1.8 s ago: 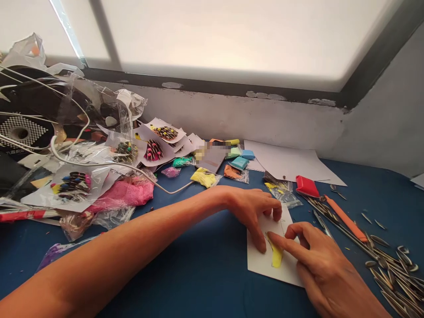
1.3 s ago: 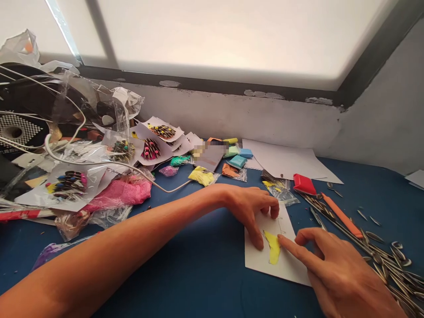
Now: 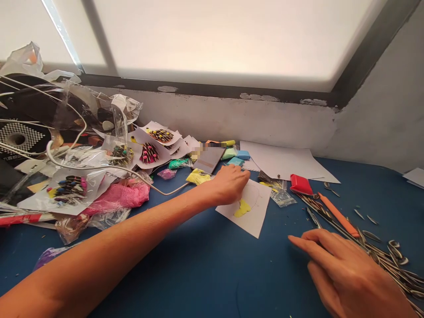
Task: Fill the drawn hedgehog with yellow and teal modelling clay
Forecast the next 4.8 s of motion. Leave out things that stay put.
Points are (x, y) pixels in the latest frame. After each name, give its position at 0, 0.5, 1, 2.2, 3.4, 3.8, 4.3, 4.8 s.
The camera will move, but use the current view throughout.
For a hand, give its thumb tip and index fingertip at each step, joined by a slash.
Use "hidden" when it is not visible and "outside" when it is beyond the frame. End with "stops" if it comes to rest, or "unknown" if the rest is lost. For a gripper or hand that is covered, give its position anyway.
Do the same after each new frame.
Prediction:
white card with hedgehog drawing and yellow clay: (246, 204) (266, 242) (263, 255) (266, 263) (266, 263) (266, 263) (266, 263) (266, 259)
left hand: (239, 187)/(243, 184) (253, 214)/(256, 209) (252, 224)/(253, 219) (243, 252)/(254, 231) (241, 257)/(253, 231) (241, 256)/(254, 231) (239, 251)/(254, 231) (255, 224)/(256, 218)
right hand: (315, 253)/(291, 241) (307, 249)/(286, 237) (297, 261)/(278, 251) (289, 265)/(258, 248) (288, 264)/(253, 240) (289, 262)/(254, 237) (284, 267)/(259, 248) (297, 265)/(267, 245)

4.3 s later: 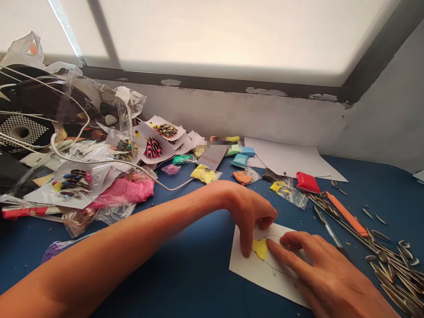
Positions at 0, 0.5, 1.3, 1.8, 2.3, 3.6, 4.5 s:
white card with hedgehog drawing and yellow clay: (274, 261) (274, 257) (275, 261) (274, 261) (274, 261) (284, 249) (278, 250)
left hand: (246, 249)/(261, 229) (262, 221)/(262, 215) (258, 233)/(258, 222) (258, 233)/(259, 219) (256, 223)/(257, 220) (266, 220)/(265, 216) (268, 224)/(268, 220)
right hand: (292, 265)/(266, 245) (305, 264)/(275, 243) (302, 266)/(275, 257) (299, 266)/(270, 250) (294, 263)/(266, 241) (312, 254)/(281, 234) (291, 247)/(269, 239)

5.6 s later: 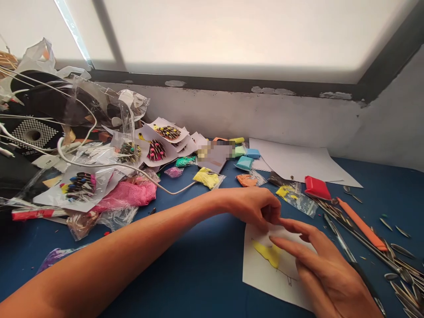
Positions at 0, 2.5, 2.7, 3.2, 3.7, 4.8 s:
white card with hedgehog drawing and yellow clay: (284, 262) (284, 264) (284, 264) (284, 264) (284, 264) (289, 270)
left hand: (267, 232)/(273, 227) (264, 269)/(272, 236) (263, 269)/(271, 236) (263, 269)/(271, 235) (263, 269)/(272, 234) (278, 239)/(276, 229)

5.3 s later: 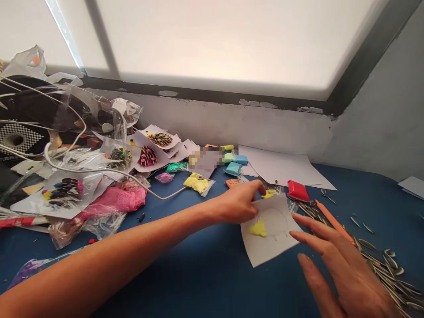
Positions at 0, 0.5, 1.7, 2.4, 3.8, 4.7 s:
white card with hedgehog drawing and yellow clay: (270, 229) (272, 223) (257, 240) stops
left hand: (255, 212)/(265, 201) (258, 218)/(264, 204) (242, 255)/(268, 220) (241, 258)/(273, 222) (242, 261)/(272, 222) (241, 261)/(272, 221)
right hand: (300, 261)/(287, 237) (277, 263)/(280, 256) (307, 275)/(284, 270) (291, 267)/(262, 240) (288, 269)/(263, 245) (282, 281)/(256, 258)

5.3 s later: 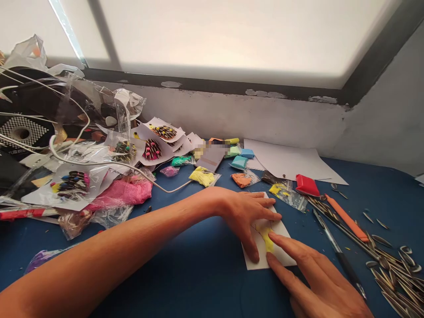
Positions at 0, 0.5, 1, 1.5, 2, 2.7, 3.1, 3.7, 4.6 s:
white card with hedgehog drawing and yellow clay: (266, 235) (266, 235) (266, 235) (266, 235) (266, 235) (266, 230) (265, 234) (260, 237) (293, 235)
left hand: (250, 254)/(281, 216) (250, 254)/(282, 217) (250, 255)/(281, 216) (251, 258)/(282, 218) (247, 249)/(276, 212) (256, 196)/(261, 191) (249, 203)/(254, 199) (253, 206)/(255, 204) (285, 204)/(280, 202)
right hand: (295, 279)/(264, 255) (298, 278)/(266, 250) (293, 274)/(271, 239) (276, 268)/(265, 232) (273, 266)/(271, 230) (274, 266)/(271, 231) (290, 267)/(281, 228) (312, 242)/(300, 225) (330, 223)/(327, 220)

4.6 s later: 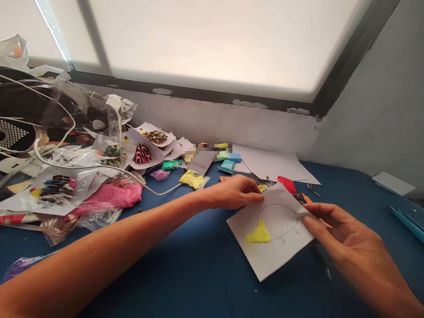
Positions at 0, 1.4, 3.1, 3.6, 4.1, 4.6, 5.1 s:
white card with hedgehog drawing and yellow clay: (272, 227) (262, 256) stops
left hand: (266, 201)/(262, 200) (256, 241)/(263, 235) (234, 255)/(260, 235) (236, 256)/(260, 235) (232, 255)/(259, 236) (236, 256)/(260, 234) (237, 261)/(261, 236)
right hand: (300, 213)/(299, 213) (276, 251)/(266, 252) unknown

